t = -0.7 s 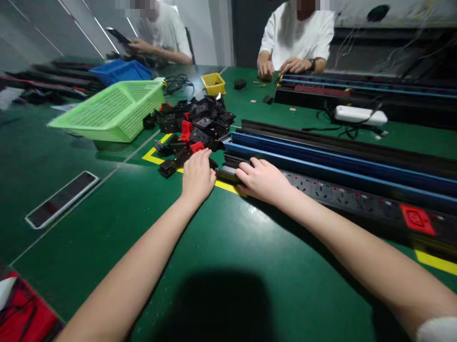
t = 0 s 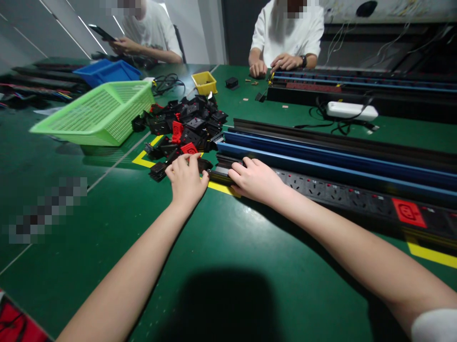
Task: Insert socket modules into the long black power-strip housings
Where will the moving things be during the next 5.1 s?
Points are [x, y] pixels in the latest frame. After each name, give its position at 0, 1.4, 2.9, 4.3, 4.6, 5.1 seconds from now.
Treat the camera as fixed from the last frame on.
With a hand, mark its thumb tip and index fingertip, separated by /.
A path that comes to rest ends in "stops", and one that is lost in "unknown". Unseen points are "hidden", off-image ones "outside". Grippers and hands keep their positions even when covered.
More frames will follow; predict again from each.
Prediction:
left hand: [205, 172]/[200, 156] [212, 168]/[200, 157] [196, 155]/[194, 148] [208, 158]/[204, 148] [208, 157]/[204, 147] [214, 159]/[210, 154]
right hand: [234, 182]/[234, 176] [234, 182]/[235, 177] [235, 182]/[236, 177] [234, 182]/[235, 177] [234, 182]/[234, 176] [236, 183]/[232, 161]

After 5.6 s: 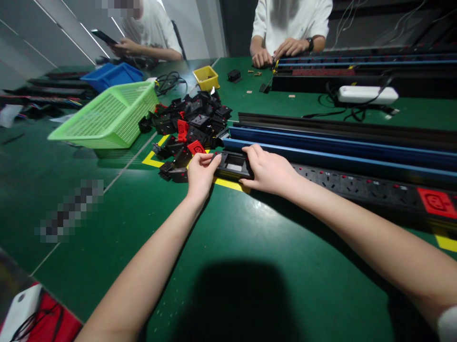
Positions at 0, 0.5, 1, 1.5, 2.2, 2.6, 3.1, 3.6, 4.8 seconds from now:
black socket module: [220, 161] [238, 165] [236, 166] hidden hidden hidden hidden hidden hidden
left hand: [221, 155]/[214, 157] [233, 161]/[229, 164] [228, 157]/[228, 165] [202, 153]/[209, 155] [208, 154]/[213, 156] [210, 155]/[213, 156] [212, 157]/[212, 155] unknown
right hand: [244, 178]/[244, 151] [244, 178]/[242, 147] [244, 179]/[226, 147] [241, 186]/[224, 162] [241, 173]/[236, 165] [241, 173]/[239, 169] [240, 174]/[240, 169] [239, 178]/[240, 169] [238, 176]/[244, 172]

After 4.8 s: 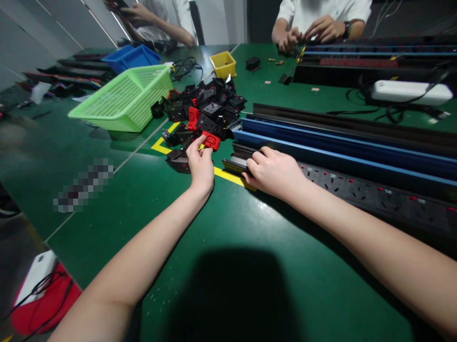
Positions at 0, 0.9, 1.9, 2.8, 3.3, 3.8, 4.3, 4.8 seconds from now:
black socket module: hidden hidden hidden hidden [223, 136] [221, 141] [219, 145] [219, 146]
left hand: [208, 149]/[206, 137] [216, 151]/[210, 141] [201, 140]/[187, 121] [208, 128]/[201, 125] [216, 132]/[210, 135] unknown
right hand: [246, 172]/[253, 168] [246, 172]/[252, 168] [245, 172]/[252, 170] [245, 171]/[252, 169] [246, 172]/[252, 168] [245, 172]/[252, 169] [247, 171]/[249, 161] [244, 173]/[251, 147]

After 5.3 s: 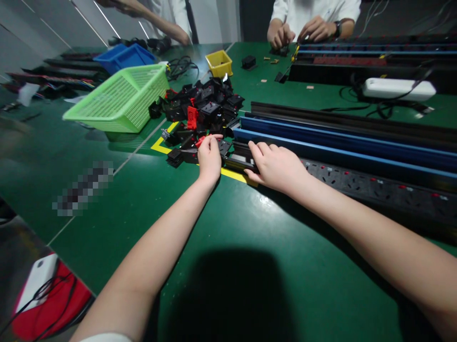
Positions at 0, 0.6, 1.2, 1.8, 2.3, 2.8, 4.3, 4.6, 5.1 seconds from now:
black socket module: [223, 149] [224, 148] [228, 151] [236, 152] [250, 157] [251, 158] hidden hidden hidden
left hand: [212, 138]/[222, 138] [212, 136]/[223, 137] [224, 140]/[231, 139] [237, 148]/[234, 141] [245, 150]/[236, 153] [231, 139]/[232, 144] [224, 140]/[225, 141] [226, 143]/[226, 142] [232, 144]/[232, 140]
right hand: [246, 170]/[251, 143] [247, 170]/[251, 143] [251, 171]/[250, 143] [251, 171]/[250, 143] [252, 170]/[252, 140] [251, 170]/[241, 142] [252, 171]/[249, 159] [253, 172]/[249, 161] [252, 171]/[251, 164]

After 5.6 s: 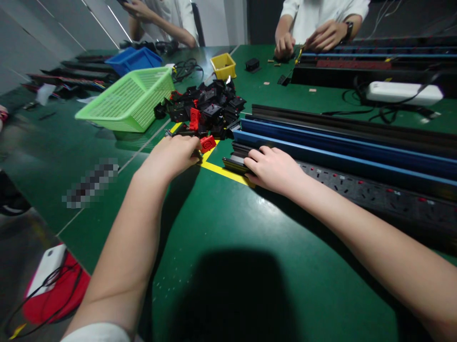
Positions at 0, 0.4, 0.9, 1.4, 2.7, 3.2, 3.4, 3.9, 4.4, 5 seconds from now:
black socket module: [195, 155] [192, 156] [203, 152] [223, 143] [221, 150] [223, 150] [222, 150] [226, 151] [228, 151] [245, 157]
left hand: [197, 162]/[200, 154] [194, 166]/[197, 155] [208, 162]/[203, 148] [226, 144]/[216, 143] [213, 137]/[222, 141] [215, 136]/[225, 140] [217, 135]/[226, 139] [222, 138]/[228, 142] [227, 145]/[226, 141] [246, 156]/[238, 153]
right hand: [249, 173]/[249, 166] [249, 173]/[249, 165] [249, 171]/[249, 165] [249, 171]/[249, 166] [249, 171]/[250, 166] [249, 171]/[250, 166] [249, 172]/[249, 166] [250, 172]/[249, 154] [248, 173]/[253, 146] [250, 172]/[249, 144]

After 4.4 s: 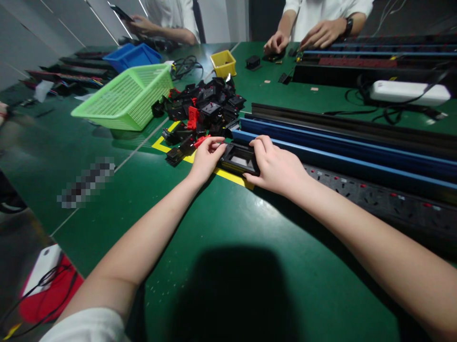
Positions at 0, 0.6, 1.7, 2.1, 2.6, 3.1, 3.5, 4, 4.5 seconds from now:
black socket module: [226, 152] [243, 158] hidden hidden hidden hidden hidden hidden hidden
left hand: [225, 145]/[224, 141] [244, 157]/[236, 154] [216, 141]/[219, 145] [218, 141]/[220, 146] [219, 140]/[224, 147] [227, 144]/[227, 148] [216, 143]/[209, 137] [213, 149]/[206, 137] [220, 149]/[212, 134]
right hand: [247, 174]/[252, 147] [248, 174]/[248, 144] [244, 177]/[230, 155] [247, 172]/[242, 161] [247, 173]/[247, 164] stops

